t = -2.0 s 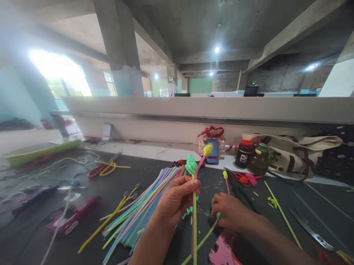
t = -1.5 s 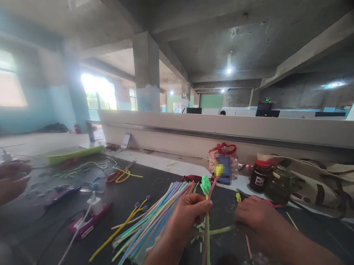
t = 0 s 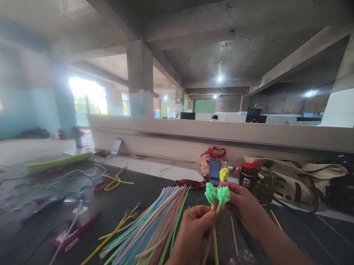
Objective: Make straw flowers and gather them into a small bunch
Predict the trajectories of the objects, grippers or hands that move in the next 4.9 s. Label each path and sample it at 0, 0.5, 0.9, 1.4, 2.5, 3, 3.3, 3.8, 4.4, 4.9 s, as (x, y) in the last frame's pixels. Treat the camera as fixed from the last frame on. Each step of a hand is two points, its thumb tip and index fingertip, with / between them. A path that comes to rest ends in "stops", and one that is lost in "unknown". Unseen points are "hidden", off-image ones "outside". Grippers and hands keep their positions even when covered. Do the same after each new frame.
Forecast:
green straw flower with yellow-green stem: (211, 194) (211, 196) (210, 196) (205, 191) (214, 217) (213, 217) (214, 208) (216, 206) (213, 201) (213, 192)
yellow straw flower with pink stem: (223, 175) (226, 177) (223, 176) (213, 176) (224, 217) (224, 222) (227, 205) (224, 206) (226, 194) (223, 181)
green straw flower with yellow-green stem: (223, 196) (224, 199) (222, 200) (215, 192) (236, 207) (234, 211) (233, 210) (232, 210) (234, 207) (236, 194)
left hand: (218, 211)/(216, 219) (217, 213)/(216, 221) (216, 213)/(214, 221) (212, 207)/(214, 214) (214, 230)/(211, 242) (212, 232)/(212, 242) (216, 221)/(215, 231) (218, 218)/(218, 227) (216, 212)/(216, 219) (217, 206)/(219, 214)
right hand: (218, 192)/(219, 194) (218, 193)/(219, 195) (216, 192)/(218, 194) (213, 205)/(212, 208) (231, 215)/(234, 225) (231, 219)/(234, 228) (230, 219)/(233, 229) (228, 219)/(231, 229) (230, 217)/(231, 223) (220, 195)/(223, 204)

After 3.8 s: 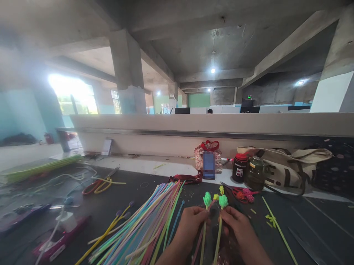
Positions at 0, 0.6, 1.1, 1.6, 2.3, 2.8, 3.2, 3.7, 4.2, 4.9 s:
green straw flower with yellow-green stem: (207, 199) (203, 194) (203, 186) (189, 178) (188, 177) (182, 177) (184, 177) (180, 170) (186, 164) (183, 168)
yellow straw flower with pink stem: (216, 198) (216, 186) (213, 174) (211, 175) (197, 182) (196, 182) (193, 182) (191, 178) (197, 176) (193, 178)
green straw flower with yellow-green stem: (223, 202) (225, 199) (226, 186) (239, 193) (217, 208) (214, 209) (207, 211) (206, 205) (211, 207) (221, 205)
left hand: (209, 211)/(210, 220) (207, 205)/(207, 212) (207, 200)/(209, 207) (194, 189)/(197, 199) (195, 192)/(197, 195) (191, 193)/(189, 193) (193, 197)/(188, 193) (189, 193)/(184, 187) (190, 192)/(188, 188) (192, 193)/(189, 198)
right hand: (219, 211)/(223, 220) (221, 208)/(222, 215) (210, 189)/(213, 197) (213, 199)/(219, 207) (197, 206)/(199, 216) (195, 203)/(199, 217) (195, 205)/(196, 214) (188, 202)/(192, 208) (192, 199)/(191, 207) (196, 200)/(195, 202)

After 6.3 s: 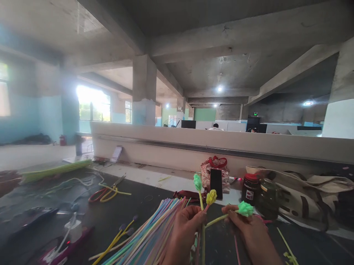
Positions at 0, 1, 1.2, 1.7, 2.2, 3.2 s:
green straw flower with yellow-green stem: (198, 183) (197, 186) (199, 190) (198, 190) (204, 193) (217, 199)
yellow straw flower with pink stem: (211, 198) (208, 198) (210, 201) (209, 201) (213, 205) (223, 213)
green straw flower with yellow-green stem: (245, 211) (249, 192) (231, 198) (226, 193) (226, 201) hidden
left hand: (208, 212)/(204, 220) (205, 213)/(204, 225) (208, 216)/(207, 229) (207, 215)/(206, 229) unknown
right hand: (227, 210)/(225, 211) (241, 196)/(246, 208) (226, 202)/(228, 210) (222, 195)/(221, 198) (222, 205)/(223, 208) (213, 224)/(210, 226)

